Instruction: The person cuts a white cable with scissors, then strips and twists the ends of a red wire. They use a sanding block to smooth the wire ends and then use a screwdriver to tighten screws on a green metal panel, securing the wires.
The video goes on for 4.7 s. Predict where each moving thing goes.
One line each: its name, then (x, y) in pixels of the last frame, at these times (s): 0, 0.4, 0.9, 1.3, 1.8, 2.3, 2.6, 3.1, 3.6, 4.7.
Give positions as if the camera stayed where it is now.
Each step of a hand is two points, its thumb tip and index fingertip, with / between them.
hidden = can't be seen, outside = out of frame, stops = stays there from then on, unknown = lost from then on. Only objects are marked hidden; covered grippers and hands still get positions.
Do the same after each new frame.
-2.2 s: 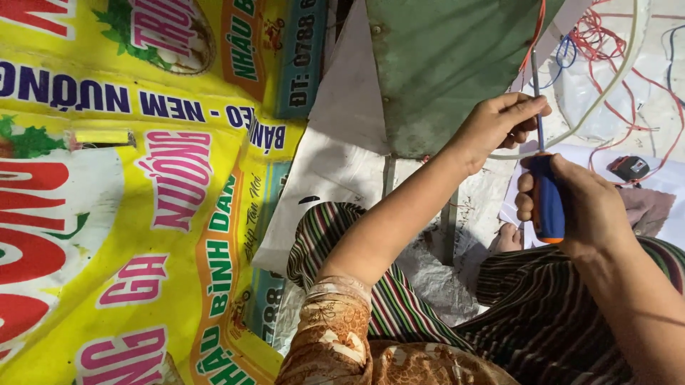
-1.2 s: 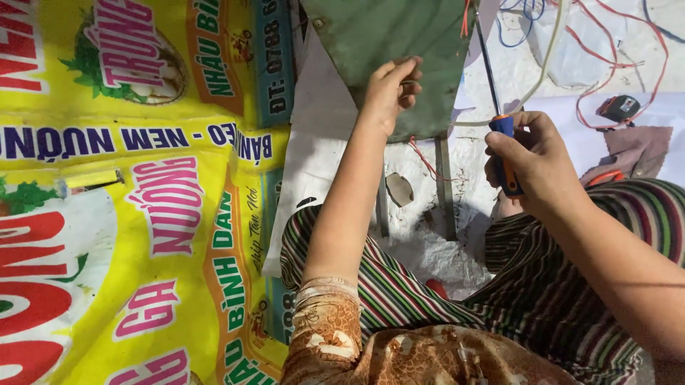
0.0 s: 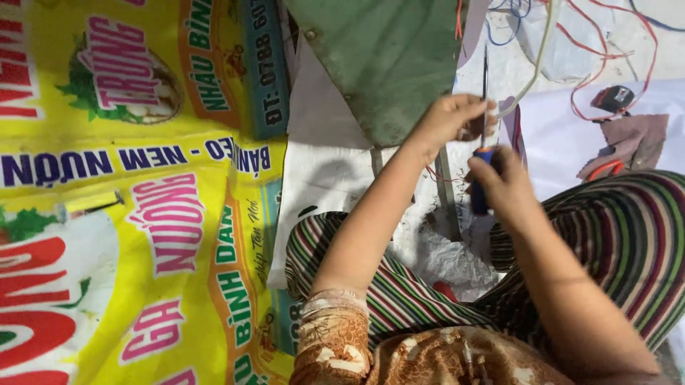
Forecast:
blue and orange screwdriver: (483, 144) (451, 164) (449, 165) (451, 166) (453, 168) (449, 165) (447, 164) (450, 166) (446, 169) (407, 199)
left hand: (484, 102)/(488, 104) (451, 135)/(455, 135) (450, 136)/(453, 138) (450, 137)/(454, 139) (456, 135)/(457, 138) (447, 125)/(451, 128) (449, 124)/(448, 127) (450, 126)/(451, 128) (446, 130)/(449, 134) (401, 183)/(406, 185)
right hand: (470, 160)/(478, 154) (443, 176)/(453, 171) (444, 176)/(452, 171) (445, 178)/(453, 172) (449, 178)/(454, 171) (457, 170)/(447, 172) (459, 163)/(446, 169) (454, 171)/(448, 179) (449, 173)/(442, 181) (410, 206)/(413, 204)

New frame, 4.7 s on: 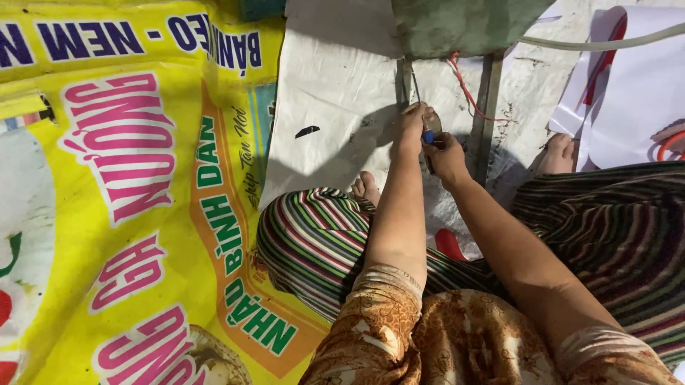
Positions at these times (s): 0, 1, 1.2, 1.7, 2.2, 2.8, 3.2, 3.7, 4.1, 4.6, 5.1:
blue and orange screwdriver: (426, 126) (474, 119) (476, 118) (478, 116) (475, 117) (478, 116) (485, 118) (488, 121) stops
left hand: (422, 100)/(427, 104) (477, 110)/(477, 106) (481, 110)/(479, 107) (482, 107)/(480, 105) (477, 106)/(477, 105) (480, 108)/(479, 105) (486, 109)/(485, 108) (499, 114)/(486, 116) (503, 119)/(486, 116) stops
right hand: (431, 141)/(433, 138) (472, 130)/(467, 130) (473, 129)/(468, 131) (475, 128)/(471, 129) (473, 128)/(470, 129) (474, 128)/(472, 128) (479, 128)/(491, 132) (496, 125)/(494, 126) (481, 142)/(497, 137) (491, 136)/(485, 137) (489, 137)/(502, 132)

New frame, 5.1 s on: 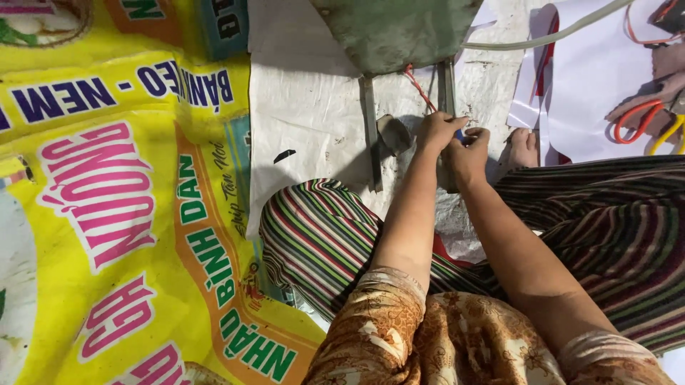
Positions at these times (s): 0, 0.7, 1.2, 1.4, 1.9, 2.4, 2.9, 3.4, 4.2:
blue and orange screwdriver: (457, 124) (457, 123) (455, 117) (457, 120) (454, 123) (458, 123) (461, 115) (453, 112) (454, 109)
left hand: (469, 120)/(455, 125) (471, 113)/(456, 115) (462, 110)/(446, 116) (462, 120)/(446, 119) (462, 119)/(446, 120) (468, 122)/(450, 124) (463, 111)/(452, 118) (451, 109)/(439, 111) (427, 115)/(427, 125)
right hand: (457, 140)/(469, 134) (467, 126)/(468, 132) (471, 139)/(466, 137) (476, 134)/(460, 131) (459, 138)/(456, 138) (458, 139)/(469, 132) (471, 119)/(465, 128) (463, 127)/(452, 128) (461, 121)/(448, 123)

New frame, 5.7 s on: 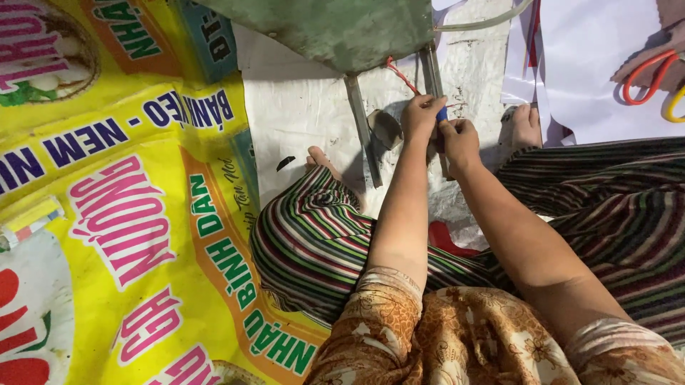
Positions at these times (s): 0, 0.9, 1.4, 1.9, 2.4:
left hand: (443, 98)/(431, 99) (444, 98)/(436, 108) (443, 101)/(436, 104) (443, 102)/(437, 104) (446, 100)/(444, 104)

